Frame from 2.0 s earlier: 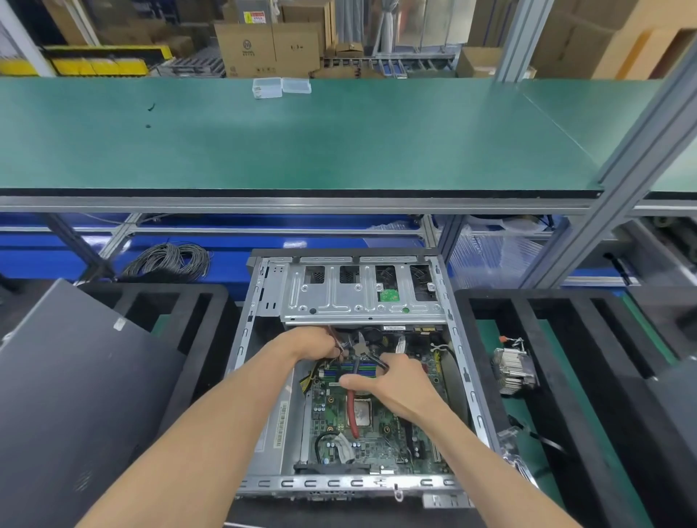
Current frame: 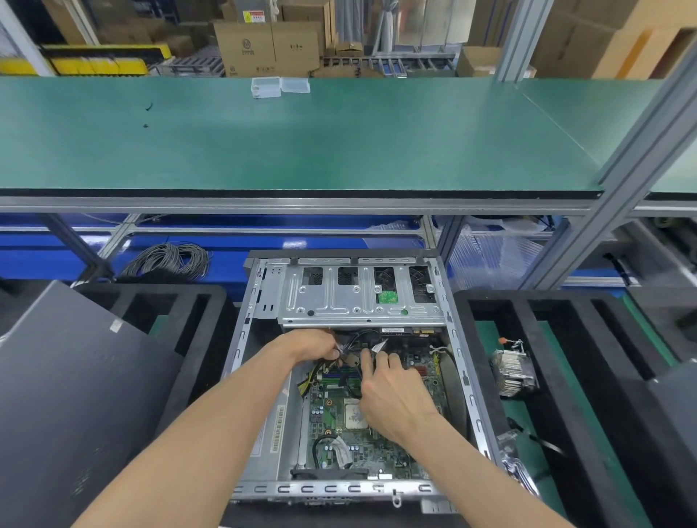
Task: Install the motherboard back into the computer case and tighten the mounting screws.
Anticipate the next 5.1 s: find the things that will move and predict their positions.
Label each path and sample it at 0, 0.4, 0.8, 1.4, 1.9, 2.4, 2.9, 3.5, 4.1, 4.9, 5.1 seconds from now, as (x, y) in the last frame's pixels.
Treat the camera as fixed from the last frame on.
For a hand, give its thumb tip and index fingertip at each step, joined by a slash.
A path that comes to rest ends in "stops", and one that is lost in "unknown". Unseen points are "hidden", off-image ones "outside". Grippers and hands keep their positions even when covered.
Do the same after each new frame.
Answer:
red-handled cutting pliers: (355, 363) (355, 363) (356, 363) (360, 362) (376, 371) hidden hidden (374, 382) outside outside outside
white cable tie: hidden hidden hidden (344, 347) (345, 350) (539, 375) (545, 360) hidden hidden hidden hidden
yellow and black power cable bundle: (315, 373) (314, 373) (314, 373) (316, 373) (321, 383) (341, 381) (341, 381) (341, 381) (313, 409) (315, 403) (317, 409)
left hand: (331, 351)/(333, 354) (332, 351)/(330, 356) (332, 351)/(331, 358) (335, 343)/(337, 352) (334, 342)/(352, 350) (510, 350)/(495, 364) (529, 350)/(532, 341) (322, 323)/(320, 344) (302, 368)/(288, 394) stops
right hand: (361, 389)/(369, 340) (366, 385)/(371, 337) (380, 380)/(376, 346) (381, 393)/(379, 363) (390, 391)/(389, 365) (398, 396)/(402, 394) (407, 401)/(409, 405) (380, 406)/(382, 370) outside/(295, 527) outside outside

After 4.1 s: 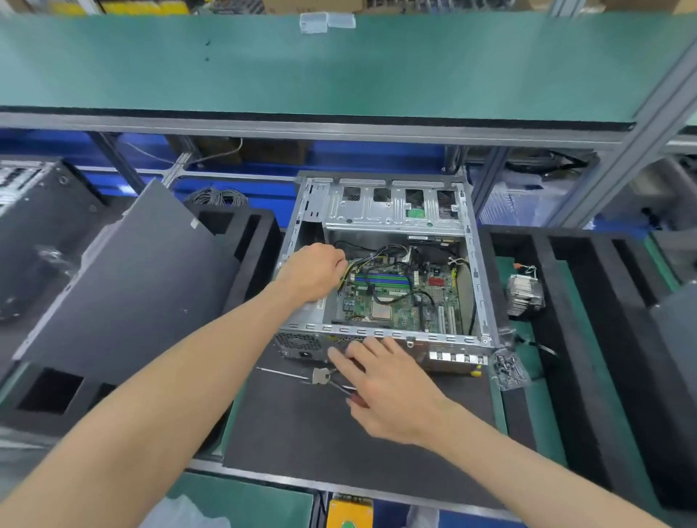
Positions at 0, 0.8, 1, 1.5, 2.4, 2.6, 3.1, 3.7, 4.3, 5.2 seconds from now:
red-handled cutting pliers: (335, 382) (325, 423) (341, 426) stops
left hand: (341, 255)/(329, 272) (341, 255)/(332, 273) (340, 257)/(330, 274) (341, 258)/(329, 274) (367, 267)/(360, 255) (367, 259)/(357, 255) (363, 256)/(355, 254) (388, 261)/(385, 250) (377, 258)/(379, 258) (377, 258)/(381, 258)
right hand: (347, 399)/(335, 348) (324, 433)/(323, 388) (323, 417)/(321, 385) (343, 301)/(338, 296) (402, 277)/(391, 262) (403, 275)/(392, 263) (398, 256)/(407, 275) (413, 270)/(416, 272) stops

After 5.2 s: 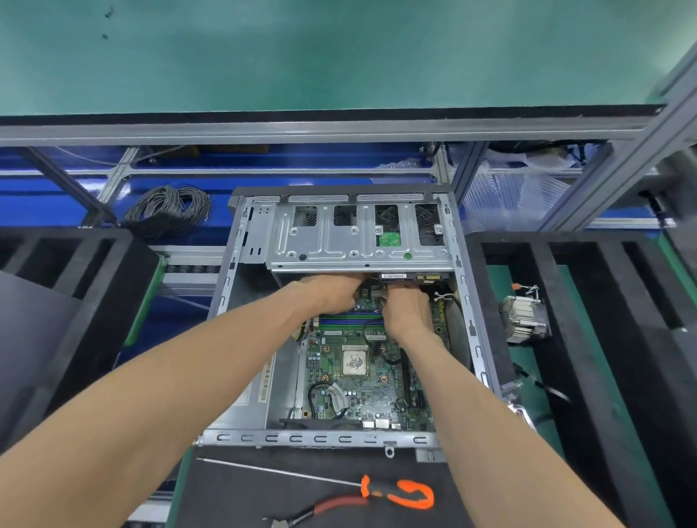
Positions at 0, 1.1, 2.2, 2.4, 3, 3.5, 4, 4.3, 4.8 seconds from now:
yellow and black power cable bundle: (304, 328) (300, 319) (326, 293) (327, 290) (326, 292) (321, 292) (311, 300) (307, 298) (305, 301)
left hand: (346, 294)/(352, 294) (313, 290)/(317, 284) (314, 294)/(311, 294) (312, 294)/(313, 294) (312, 283)/(311, 280) (303, 288)/(306, 287) (282, 310)/(285, 311) (283, 315)/(286, 314) (283, 316)/(285, 316)
right hand: (398, 307)/(393, 312) (389, 296)/(383, 293) (385, 294)/(381, 290) (389, 291)/(380, 292) (374, 273)/(386, 298) (360, 301)/(348, 286) (319, 297)/(313, 291) (326, 300)/(315, 296) (331, 301)/(313, 285)

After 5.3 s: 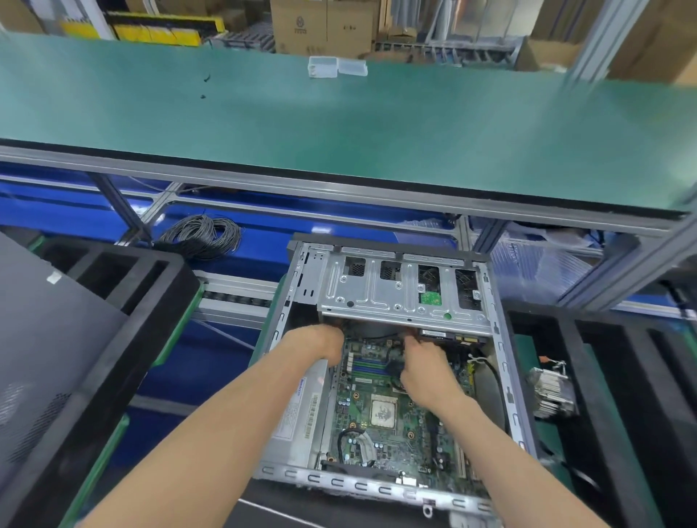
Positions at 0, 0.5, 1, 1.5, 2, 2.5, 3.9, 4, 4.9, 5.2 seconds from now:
black SATA data cable: (395, 378) (400, 400) (401, 395) (387, 403) (457, 354) (601, 356) (567, 464) stops
yellow and black power cable bundle: (344, 340) hidden hidden hidden hidden hidden (342, 354) stops
left hand: (321, 350)/(322, 357) (382, 342)/(374, 340) (382, 346)/(388, 350) (414, 356)/(409, 357) (469, 357)/(465, 367) (626, 340)/(630, 350) (442, 348)/(447, 347) (439, 351)/(447, 351) (464, 352)/(444, 376) (463, 345)/(448, 369)
right hand: (413, 365)/(407, 344) (435, 378)/(441, 367) (443, 370)/(429, 369) (425, 389)/(416, 398) (434, 377)/(436, 396) (575, 376)/(587, 379) (478, 363)/(483, 332) (465, 371)/(465, 350) (417, 419)/(424, 388) (414, 420)/(422, 378)

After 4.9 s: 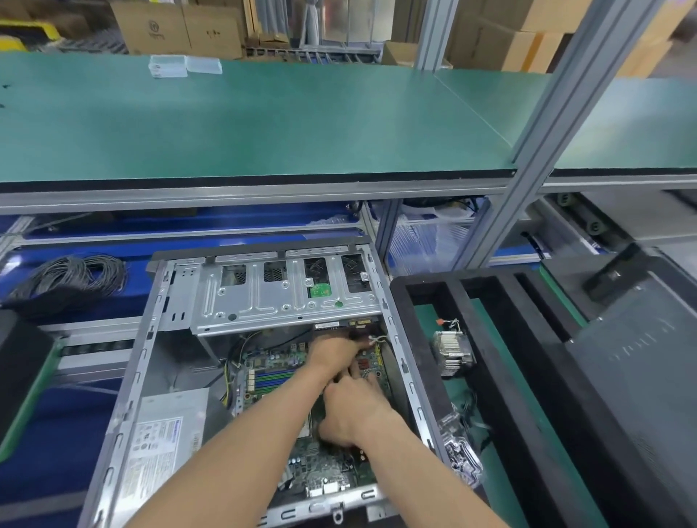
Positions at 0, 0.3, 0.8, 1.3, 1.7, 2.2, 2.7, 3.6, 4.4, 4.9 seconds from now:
left hand: (368, 336)/(354, 365) (366, 329)/(356, 357) (355, 339)/(355, 364) (352, 342)/(353, 362) (354, 340)/(353, 362) (331, 328)/(324, 340) (339, 341)/(333, 357) (378, 344)/(375, 348) (381, 343)/(372, 351) (359, 338)/(359, 351)
right hand: (330, 419)/(335, 384) (328, 420)/(333, 374) (325, 422)/(332, 386) (325, 425)/(333, 388) (328, 424)/(334, 387) (327, 423)/(326, 360) (325, 422)/(325, 361) (327, 423)/(337, 398) (325, 423)/(340, 406) (327, 421)/(338, 399)

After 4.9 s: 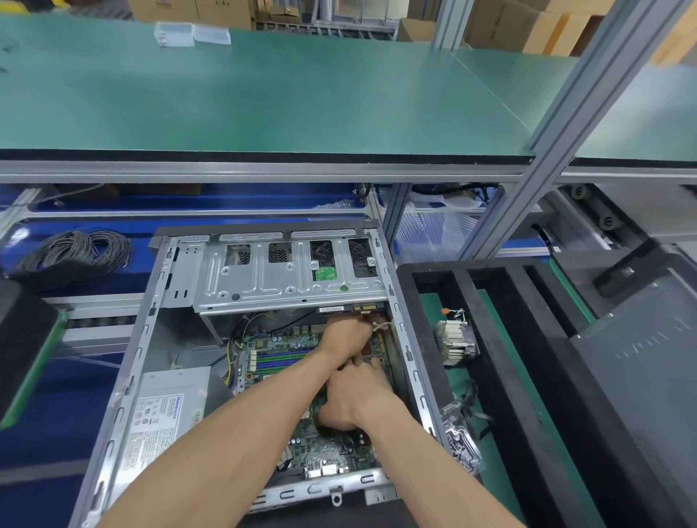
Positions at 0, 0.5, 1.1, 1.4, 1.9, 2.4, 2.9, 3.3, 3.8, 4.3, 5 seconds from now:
left hand: (362, 324)/(362, 337) (325, 318)/(316, 323) (339, 332)/(326, 341) (332, 327)/(329, 331) (363, 359)/(367, 363) (404, 447)/(399, 433) (411, 446)/(386, 429) (408, 447)/(403, 438) (411, 445)/(406, 431) (406, 445)/(401, 433) (352, 363)/(323, 383)
right hand: (327, 405)/(339, 383) (326, 405)/(327, 343) (332, 396)/(335, 352) (328, 363)/(333, 356) (379, 330)/(366, 314) (383, 332)/(377, 280) (380, 331)/(374, 283) (379, 331)/(374, 282) (379, 332)/(375, 281) (379, 331)/(375, 280) (381, 309)/(375, 283)

